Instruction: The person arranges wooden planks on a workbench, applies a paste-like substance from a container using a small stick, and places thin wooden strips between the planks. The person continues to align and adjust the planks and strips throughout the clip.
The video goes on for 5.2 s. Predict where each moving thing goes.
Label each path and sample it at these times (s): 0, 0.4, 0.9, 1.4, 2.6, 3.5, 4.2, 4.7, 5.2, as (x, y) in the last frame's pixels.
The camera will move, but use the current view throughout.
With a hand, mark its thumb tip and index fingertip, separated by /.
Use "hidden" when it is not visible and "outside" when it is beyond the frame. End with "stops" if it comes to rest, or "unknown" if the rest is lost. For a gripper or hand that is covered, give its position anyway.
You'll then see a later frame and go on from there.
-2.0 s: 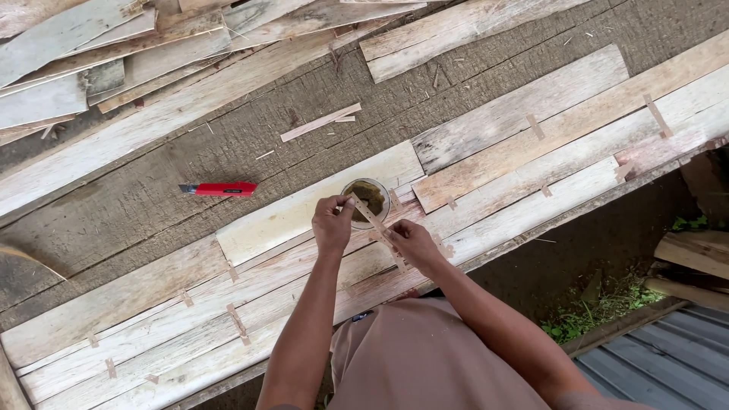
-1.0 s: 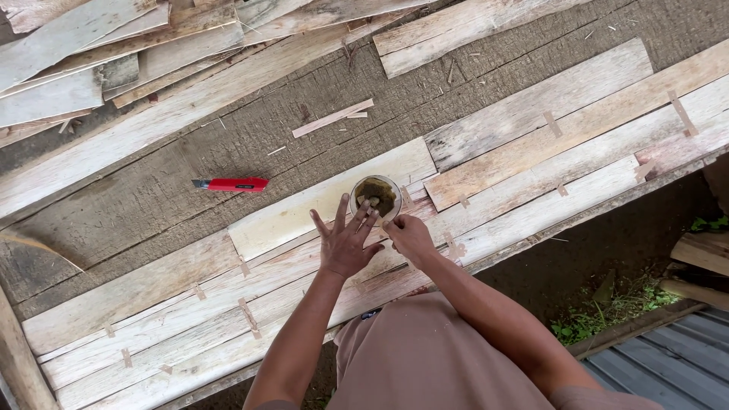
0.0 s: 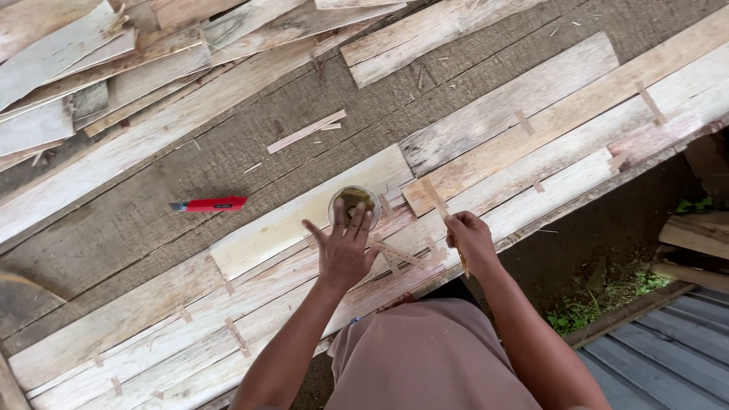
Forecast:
thin tan strip: (442, 212) (433, 199) (428, 196) (426, 194) (360, 219) (356, 232) (384, 207) (452, 195) (437, 211)
left hand: (379, 248)/(371, 213) (392, 199)/(400, 169) (386, 195)/(411, 166) (383, 194)/(407, 163) (357, 242)/(350, 227) (364, 218)/(368, 190) (363, 214)/(361, 186) (387, 213)/(390, 177) (410, 185)/(408, 178)
right hand: (449, 220)/(446, 226) (438, 202)/(437, 209) (435, 201)/(434, 208) (433, 201)/(434, 209) (367, 220)/(367, 218) (369, 219)/(367, 210) (400, 209)/(396, 197) (468, 208)/(469, 206) (459, 227)/(459, 225)

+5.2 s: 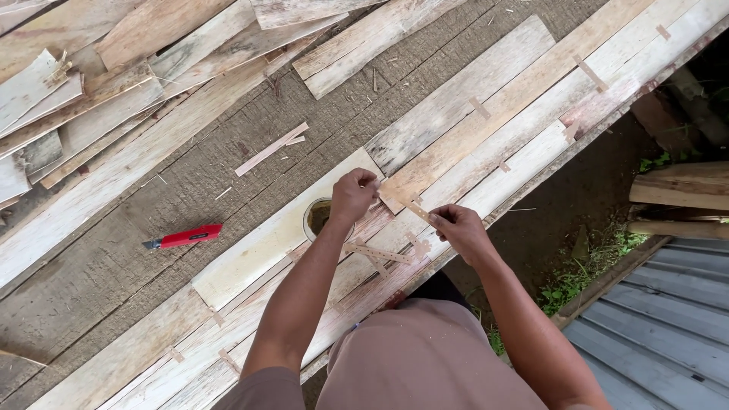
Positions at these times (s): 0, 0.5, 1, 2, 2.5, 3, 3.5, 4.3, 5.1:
thin tan strip: (409, 206) (395, 214) (394, 213) (392, 210) (391, 209) (385, 204) (405, 223) stops
left hand: (379, 185)/(376, 179) (370, 188)/(371, 187) (371, 185)/(368, 188) (372, 186)/(366, 185) (373, 186)/(367, 182) (369, 184)/(361, 182) (414, 181)/(395, 155) (407, 174)/(390, 148) (402, 220)/(380, 180)
right hand: (432, 218)/(432, 216) (414, 234)/(415, 236) (409, 232)/(410, 234) (412, 240)/(399, 219) (411, 243)/(399, 225) (413, 243)/(397, 225) (412, 241)/(399, 228) (412, 241)/(399, 229) (404, 234)/(409, 232)

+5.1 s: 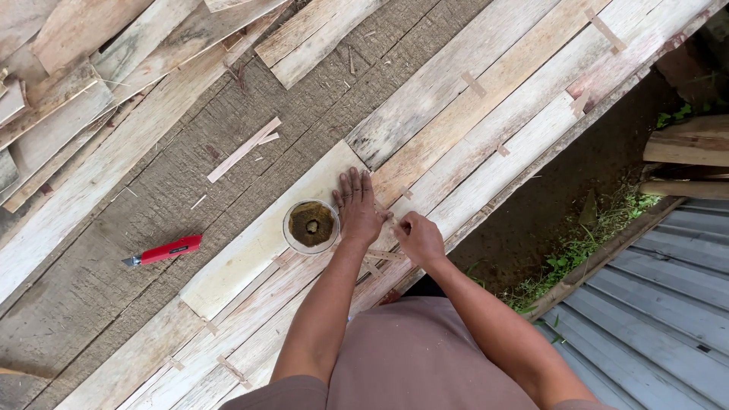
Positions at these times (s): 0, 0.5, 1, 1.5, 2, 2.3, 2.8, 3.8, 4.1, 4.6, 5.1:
thin tan strip: (388, 216) (388, 223) (385, 209) hidden hidden hidden (372, 197) stops
thin tan strip: (384, 255) (384, 255) (384, 255) (384, 255) (384, 255) (384, 255) (354, 272) (336, 258) (329, 249) (318, 249) (325, 237)
left hand: (391, 214)/(365, 172) (393, 215)/(365, 173) (376, 200)/(360, 172) (391, 211)/(373, 186) (384, 208)/(371, 184) (382, 194)/(375, 173) (351, 263)/(351, 264) (312, 257)/(314, 259) (308, 252)/(306, 253) (296, 254)/(293, 252) (299, 250)/(282, 246)
right hand: (394, 230)/(400, 227) (388, 244)/(388, 240) (394, 223)/(409, 207) (392, 215)/(402, 210) (398, 219)/(403, 209) (408, 216)/(409, 218) (364, 275)/(363, 274) (359, 256)/(360, 256) (350, 249)/(354, 249) (345, 244)/(349, 247) (351, 236)/(357, 238)

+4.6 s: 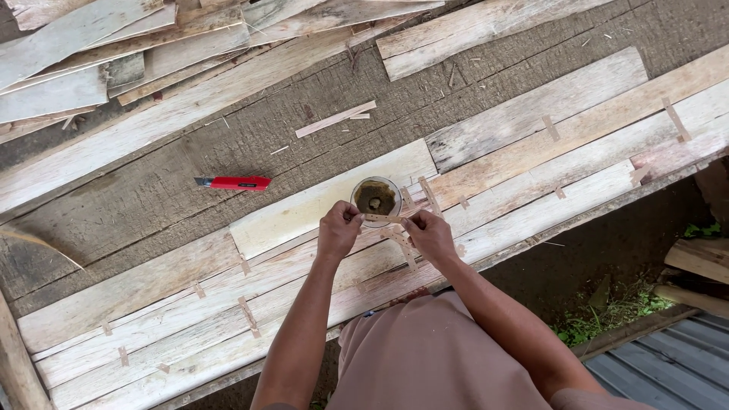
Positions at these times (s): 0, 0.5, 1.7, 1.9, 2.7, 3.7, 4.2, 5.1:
thin tan strip: (382, 218) (386, 213) (410, 217) (443, 198) (443, 181) (443, 199) (444, 197) (451, 199)
left hand: (361, 216)/(357, 215) (365, 213)/(351, 205) (396, 238)/(392, 208) (406, 235)/(394, 203) (426, 185)/(435, 160) (435, 192)/(450, 170) (433, 193)/(449, 174) (458, 216)/(454, 175)
right hand: (407, 222)/(408, 227) (410, 219)/(413, 223) (426, 225)/(431, 228) (464, 209)/(464, 217) (461, 190)/(458, 198) (459, 195)/(455, 204) (459, 196)/(453, 205) (467, 198)/(462, 204)

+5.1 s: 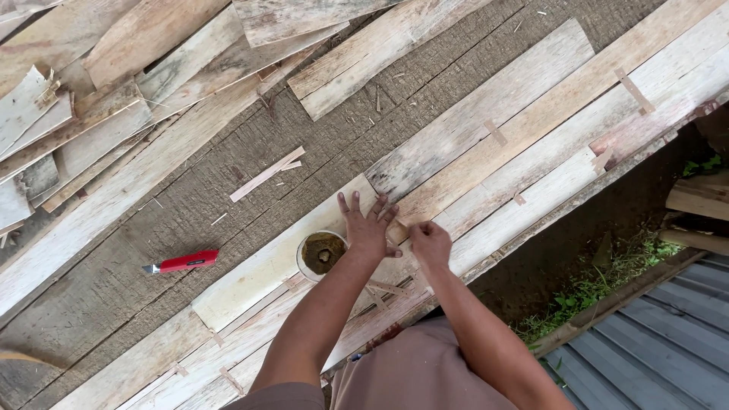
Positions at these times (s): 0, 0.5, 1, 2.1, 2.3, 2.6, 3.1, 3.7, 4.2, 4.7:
thin tan strip: (401, 225) (417, 186) (402, 189) (401, 185) (401, 185) (403, 186) (406, 189) (390, 260) (389, 255) (387, 250)
thin tan strip: hidden hidden hidden hidden hidden hidden hidden (374, 281) (375, 278) (275, 279)
left hand: (402, 254)/(393, 208) (374, 223)/(379, 187) (382, 189)/(349, 148) (378, 190)/(344, 149) (379, 191)/(344, 149) (381, 190)/(344, 149) (376, 187)/(343, 151) (368, 307)/(367, 280) (359, 294)/(361, 291) (286, 299)/(288, 287)
right hand: (413, 227)/(410, 233) (403, 209)/(420, 193) (387, 211)/(413, 192) (380, 207)/(412, 188) (383, 208)/(413, 188) (383, 209)/(413, 189) (390, 212)/(414, 193) (377, 286)/(396, 262) (378, 305)/(380, 283) (392, 258)/(395, 256)

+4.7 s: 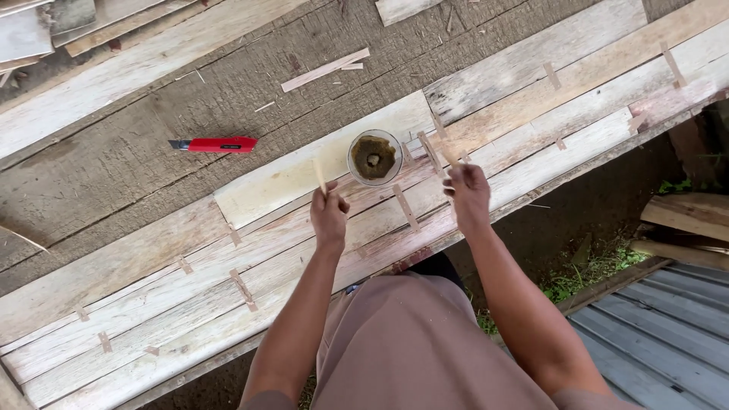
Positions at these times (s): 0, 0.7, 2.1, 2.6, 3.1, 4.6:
clear cup of brown paste: (374, 157) (368, 183) (394, 207) (400, 217) (409, 208) (212, 187)
thin tan strip: (321, 179) (331, 178) (382, 200) (398, 218) (409, 209) (226, 184)
left hand: (334, 196)/(337, 186) (352, 200)/(346, 198) (402, 222)/(405, 217) (401, 219)/(408, 211) (409, 207)/(409, 196) (183, 213)/(182, 208)
right hand: (454, 167)/(455, 167) (393, 190)/(408, 164) (399, 210)/(399, 217) (400, 212)/(397, 213) (407, 210)/(405, 200) (210, 186)/(220, 177)

